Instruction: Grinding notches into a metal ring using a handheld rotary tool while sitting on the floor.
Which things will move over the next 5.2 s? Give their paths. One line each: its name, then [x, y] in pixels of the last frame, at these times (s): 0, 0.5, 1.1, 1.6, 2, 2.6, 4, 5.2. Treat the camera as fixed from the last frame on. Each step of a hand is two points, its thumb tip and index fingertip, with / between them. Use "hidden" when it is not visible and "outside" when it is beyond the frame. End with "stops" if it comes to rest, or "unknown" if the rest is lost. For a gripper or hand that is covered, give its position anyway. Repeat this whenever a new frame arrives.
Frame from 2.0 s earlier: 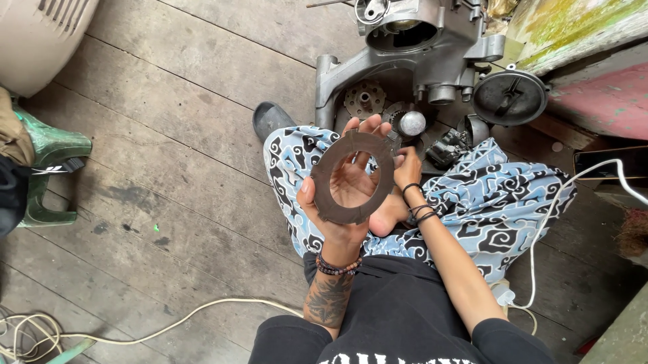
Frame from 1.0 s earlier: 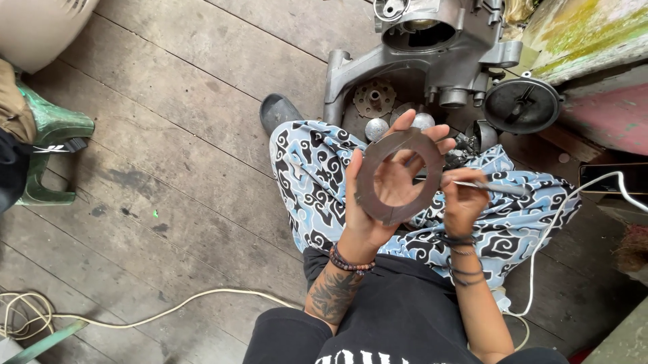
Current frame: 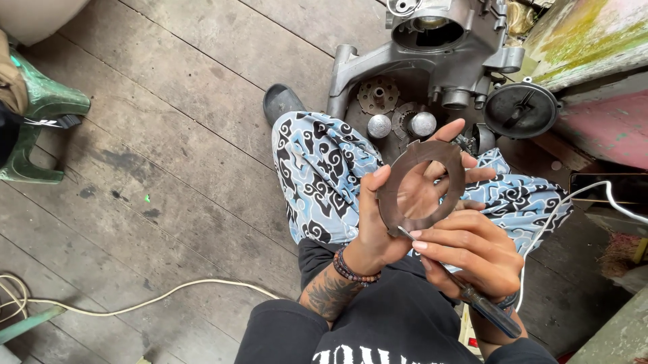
brown notched metal clutch ring: [421, 188] [421, 188] [426, 189] [435, 187] [432, 186] [432, 194] stops
screwdriver with clear blue handle: [461, 283] [458, 276] [468, 278] [448, 279] [451, 272] [453, 273] [482, 286] [468, 285]
left hand: [386, 168]/[458, 125] [386, 163]/[458, 131] [389, 164]/[466, 139] [391, 157]/[469, 133] [393, 162]/[465, 134] [393, 175]/[463, 143] [386, 174]/[461, 138] [385, 174]/[459, 139]
right hand: [418, 253]/[417, 246] [413, 252]/[412, 246] [422, 254]/[427, 250] [413, 252]/[416, 253] [415, 247]/[417, 249] [419, 248]/[426, 251] [429, 271]/[443, 261] [425, 271]/[438, 264]

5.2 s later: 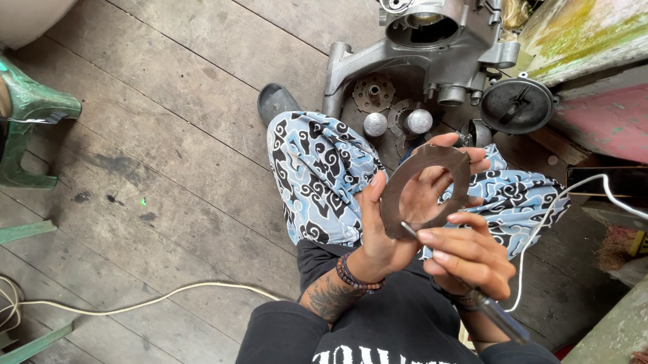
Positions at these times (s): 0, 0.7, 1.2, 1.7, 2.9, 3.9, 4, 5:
screwdriver with clear blue handle: [465, 283] [464, 289] [460, 288] [452, 292] [449, 290] [444, 296] [457, 285] [452, 290]
right hand: [422, 270]/[434, 263] [423, 276]/[435, 271] [420, 273]/[431, 269] [415, 272]/[428, 269] [412, 270]/[424, 267] [406, 273]/[418, 270] [412, 270]/[424, 267] [415, 266]/[426, 266]

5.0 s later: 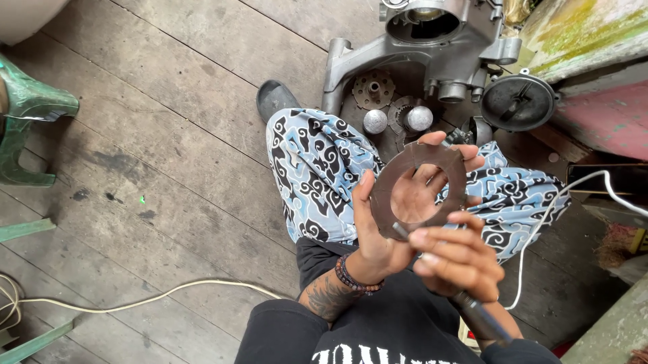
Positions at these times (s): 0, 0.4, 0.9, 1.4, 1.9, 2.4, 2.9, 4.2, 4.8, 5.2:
brown notched metal clutch ring: [418, 192] [419, 195] [418, 195] [420, 194] [420, 194] [412, 192] [411, 191] [413, 198] [443, 200] [441, 194]
screwdriver with clear blue handle: [452, 287] [462, 281] [461, 286] [466, 286] [450, 292] [444, 298] [455, 288] [464, 281] [494, 268] [488, 275]
left hand: [366, 171]/[440, 136] [370, 180]/[444, 144] [369, 175]/[442, 141] [370, 174]/[444, 139] [368, 171]/[442, 136] [363, 176]/[432, 136] [362, 178]/[430, 136] [367, 188]/[435, 142] [401, 153]/[492, 151] [383, 198]/[466, 134]
right hand: [414, 264]/[425, 263] [424, 264]/[437, 263] [415, 268]/[428, 266] [418, 271]/[432, 268] [413, 270]/[425, 267] [408, 276]/[418, 271] [409, 274]/[422, 268] [425, 257]/[438, 258] [471, 251]/[488, 241] [452, 239]/[477, 242]

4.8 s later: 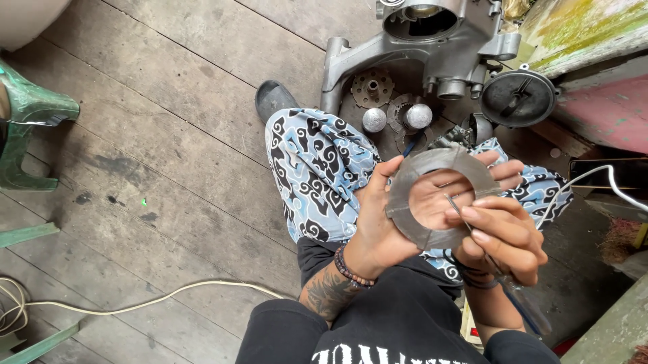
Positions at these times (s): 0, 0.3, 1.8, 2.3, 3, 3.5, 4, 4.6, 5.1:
brown notched metal clutch ring: [442, 198] [440, 192] [421, 174] [426, 190] [434, 199] [432, 200] stops
screwdriver with clear blue handle: [494, 267] [488, 274] [397, 354] [575, 224] [471, 293] [471, 293] [463, 295] [469, 294] [452, 305]
left hand: [399, 151]/[492, 149] [381, 197]/[465, 131] [360, 152]/[435, 94] [376, 171]/[449, 115] [387, 179]/[464, 127] [387, 184]/[461, 134] [392, 185]/[467, 136] [391, 191]/[462, 140] [384, 189]/[459, 141]
right hand: [470, 250]/[488, 240] [452, 238]/[476, 240] [440, 336]/[461, 295] [578, 230]/[532, 252] [436, 263]/[442, 272] [433, 267]/[439, 279] [432, 268]/[442, 272] [430, 272]/[437, 279] [422, 272]/[427, 283]

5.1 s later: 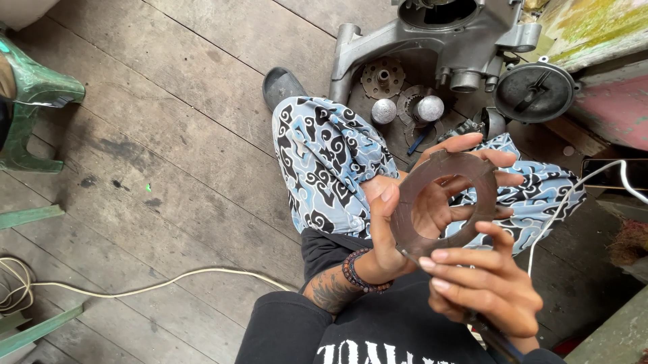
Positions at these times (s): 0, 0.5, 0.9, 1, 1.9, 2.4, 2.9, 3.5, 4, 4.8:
screwdriver with clear blue handle: [462, 308] [469, 299] [465, 299] [468, 297] [459, 307] [475, 313] [470, 309] [468, 311] [473, 303] [463, 312]
right hand: [431, 273]/[436, 285] [436, 265]/[441, 281] [435, 267]/[439, 279] [432, 268]/[436, 281] [429, 270]/[434, 283] [439, 281]/[441, 295] [430, 286]/[436, 291] [433, 289]/[441, 292] [436, 272]/[444, 283] [428, 287]/[436, 292]

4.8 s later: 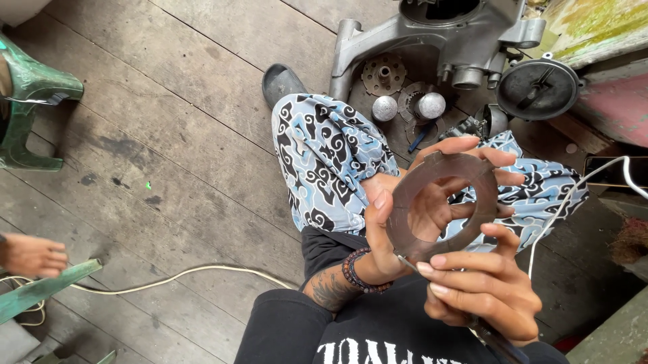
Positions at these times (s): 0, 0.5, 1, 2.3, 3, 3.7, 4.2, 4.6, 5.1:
brown notched metal clutch ring: [442, 207] [439, 203] [442, 205] [441, 203] [440, 204] [447, 215] [469, 221] [464, 201] [447, 194]
screwdriver with clear blue handle: [463, 311] [467, 308] [480, 305] [471, 305] [478, 299] [489, 306] [507, 294] [481, 283] [463, 291]
left hand: [395, 195]/[469, 141] [390, 189]/[464, 136] [395, 196]/[469, 144] [396, 194]/[469, 139] [395, 198]/[467, 142] [401, 208]/[483, 154] [427, 171]/[506, 183] [411, 192]/[497, 134] [400, 172]/[500, 131]
right hand: [428, 287]/[436, 291] [425, 277]/[432, 289] [443, 272]/[452, 285] [433, 276]/[441, 286] [435, 273]/[442, 284] [453, 280]/[464, 286] [494, 292]/[500, 270] [479, 315]/[454, 248] [434, 258]/[434, 267]

